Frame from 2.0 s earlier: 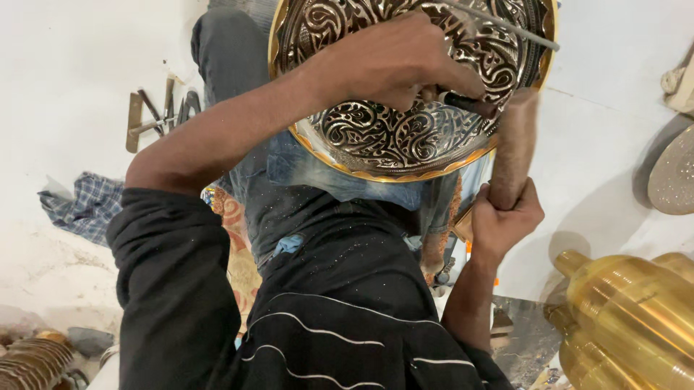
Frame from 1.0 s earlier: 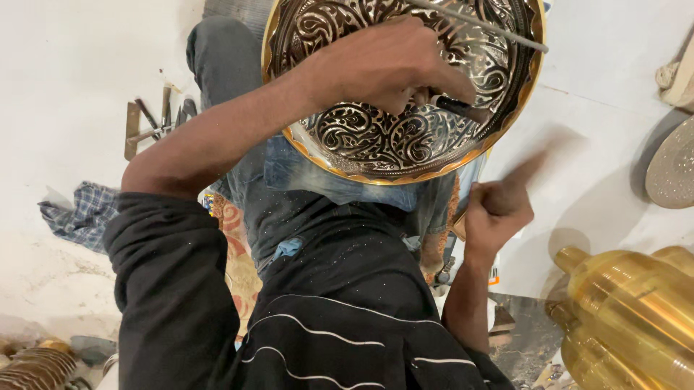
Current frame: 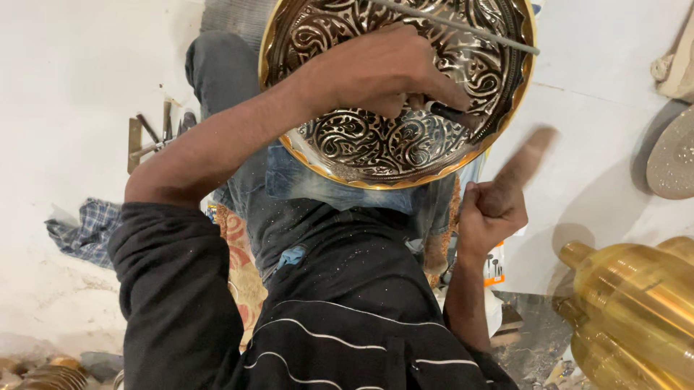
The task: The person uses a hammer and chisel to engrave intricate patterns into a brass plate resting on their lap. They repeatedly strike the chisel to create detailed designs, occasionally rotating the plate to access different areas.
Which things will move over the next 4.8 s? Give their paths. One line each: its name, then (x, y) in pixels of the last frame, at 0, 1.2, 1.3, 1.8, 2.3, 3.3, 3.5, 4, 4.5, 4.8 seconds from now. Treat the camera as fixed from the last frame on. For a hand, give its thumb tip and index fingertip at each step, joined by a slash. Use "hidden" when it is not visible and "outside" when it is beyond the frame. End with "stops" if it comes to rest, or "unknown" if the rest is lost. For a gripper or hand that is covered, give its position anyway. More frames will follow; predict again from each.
wooden mallet stick: (516, 173) (498, 136) (492, 119) (594, 121) (568, 108) (511, 94) (527, 103) (494, 114) (503, 138) (559, 161)
small dark steel chisel: (450, 113) (437, 87) (436, 85) (427, 93) (425, 92) (436, 94) (435, 94) (437, 99) (446, 100) (454, 101)
left hand: (414, 101)/(469, 109) (411, 91)/(443, 76) (410, 90)/(440, 71) (404, 89)/(431, 80) (393, 92)/(426, 73) (400, 89)/(444, 73) (394, 92)/(442, 76) (395, 98)/(447, 79) (409, 95)/(460, 83) (411, 93)/(467, 83)
right hand: (473, 185)/(480, 193) (479, 168)/(502, 177) (487, 165)/(510, 164) (588, 156)/(605, 153) (560, 149)/(585, 147) (521, 157)/(544, 157) (521, 158)/(540, 153) (520, 179)/(543, 171) (520, 189)/(537, 190) (529, 182)/(547, 179)

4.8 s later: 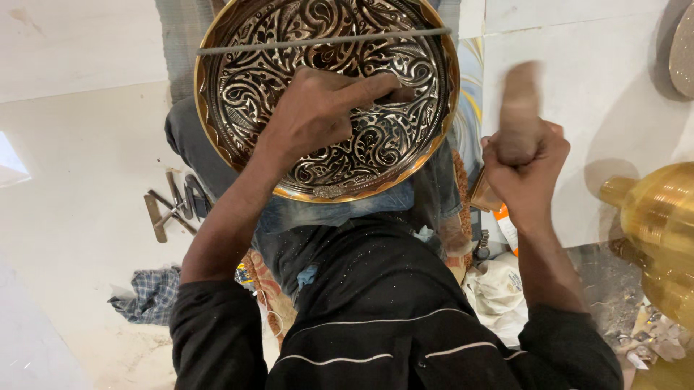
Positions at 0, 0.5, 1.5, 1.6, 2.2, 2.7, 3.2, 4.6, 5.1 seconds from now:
wooden mallet stick: (519, 117) (474, 109) (535, 132) (497, 112) (496, 153) (523, 120) (459, 77) (350, 80) (482, 89)
small dark steel chisel: (393, 96) (392, 93) (403, 96) (400, 97) (344, 67) (348, 80) (345, 92) (331, 114) (248, 142)
left hand: (354, 101)/(395, 79) (353, 94)/(405, 77) (356, 96)/(407, 80) (354, 96)/(407, 81) (335, 73)/(353, 41) (327, 97)/(341, 65) (323, 101)/(338, 75) (320, 113)/(344, 85) (243, 129)/(239, 121)
right hand: (497, 147)/(515, 138) (509, 147)/(519, 145) (481, 132)/(493, 137) (487, 136)/(500, 141) (449, 177)/(483, 170) (440, 179)/(466, 164) (426, 136)/(455, 102) (435, 150)/(456, 112) (448, 155)/(469, 139)

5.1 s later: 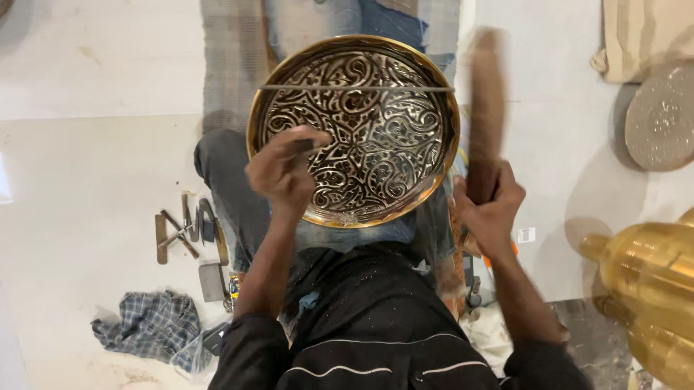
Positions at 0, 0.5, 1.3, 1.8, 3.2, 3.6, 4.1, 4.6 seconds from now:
wooden mallet stick: (484, 130) (446, 244) (444, 273) stops
small dark steel chisel: (304, 145) (201, 185) (239, 221) (210, 263) (205, 311) (293, 269) (225, 238) (237, 226)
flat brass strip: (221, 245) (221, 245) hidden hidden (253, 247) (453, 219) (413, 183) (458, 165)
small brown wooden block: (482, 230) (482, 230) (519, 262) (504, 271) (461, 267) stops
left hand: (299, 136)/(303, 126) (206, 186)/(210, 179) (249, 214)/(248, 218) (222, 251)/(219, 255) (234, 298)/(228, 295) (314, 248)/(313, 244) (238, 215)/(234, 218) (244, 214)/(239, 207)
right hand: (458, 178)/(475, 165) (439, 273)/(456, 251) (474, 259)/(515, 234) (477, 266)/(503, 239) (319, 295)/(309, 261) (419, 234)/(423, 227) (421, 192)/(414, 163) (421, 193)/(442, 169)

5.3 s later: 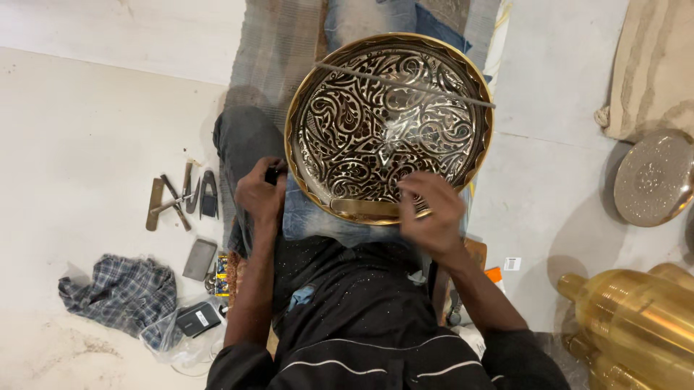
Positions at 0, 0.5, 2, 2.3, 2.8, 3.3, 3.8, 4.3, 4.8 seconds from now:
flat brass strip: (371, 209) (369, 210) (366, 95) (344, 50) (285, 168) (309, 65) (314, 168) (457, 138) (452, 205)
right hand: (411, 189)/(408, 180) (385, 215)/(373, 196) (384, 114)/(371, 95) (341, 53)/(346, 19) (297, 144)/(268, 133) (309, 72)/(294, 44) (333, 171)/(305, 153) (429, 152)/(435, 143) (459, 205)/(480, 195)

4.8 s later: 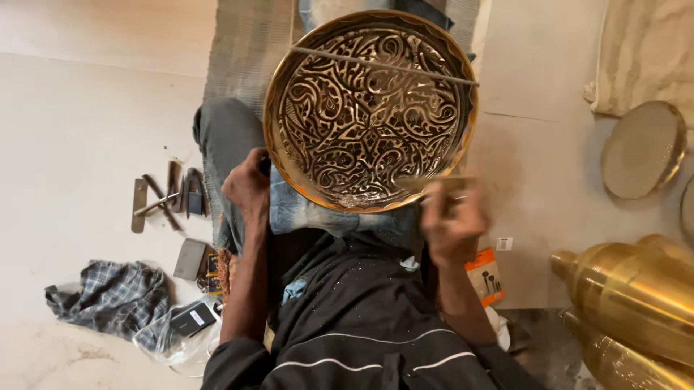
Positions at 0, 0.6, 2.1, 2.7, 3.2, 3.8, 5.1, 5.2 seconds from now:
flat brass strip: (436, 184) (420, 166) hidden hidden hidden (395, 197) (343, 44) (300, 158)
left hand: (272, 159)/(267, 154) (269, 158)/(267, 153) (266, 156)/(263, 151) (258, 156)/(260, 153) (256, 154)/(260, 152) (254, 155)/(259, 149) (260, 155)/(257, 151) (249, 154)/(255, 148)
right hand: (443, 183)/(464, 172) (425, 170)/(449, 147) (300, 99)/(293, 79) (379, 140)/(382, 112) (434, 197)/(439, 202) (388, 214)/(374, 212) (316, 125)/(293, 103) (319, 166)/(301, 148)

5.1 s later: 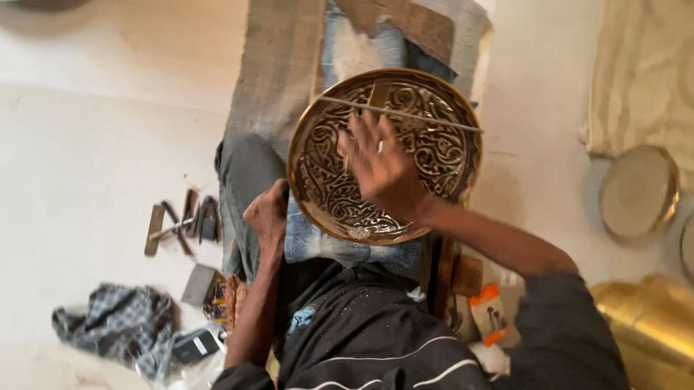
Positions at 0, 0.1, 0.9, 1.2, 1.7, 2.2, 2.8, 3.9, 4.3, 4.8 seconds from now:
small dark steel chisel: hidden hidden hidden hidden hidden hidden hidden (280, 204) (277, 201) (306, 274)
flat brass strip: (374, 108) (332, 197) (417, 242) (369, 253) hidden hidden (306, 208) (333, 226) (342, 232) (479, 281)
left hand: (290, 191)/(287, 187) (279, 190)/(285, 184) (284, 190)/(287, 184) (281, 190)/(285, 185) (284, 191)/(285, 187) (281, 191)/(286, 186) (277, 192)/(280, 190) (284, 196)/(279, 194) (283, 192)/(274, 195) (295, 255)/(290, 223)
right hand: (348, 170)/(331, 153) (348, 205)/(333, 189) (432, 264)/(420, 246) (395, 287)/(381, 274) (414, 243)/(414, 225) (393, 209)/(391, 190) (319, 207)/(312, 190) (353, 198)/(339, 183) (361, 248)/(344, 234) (474, 262)/(475, 257)

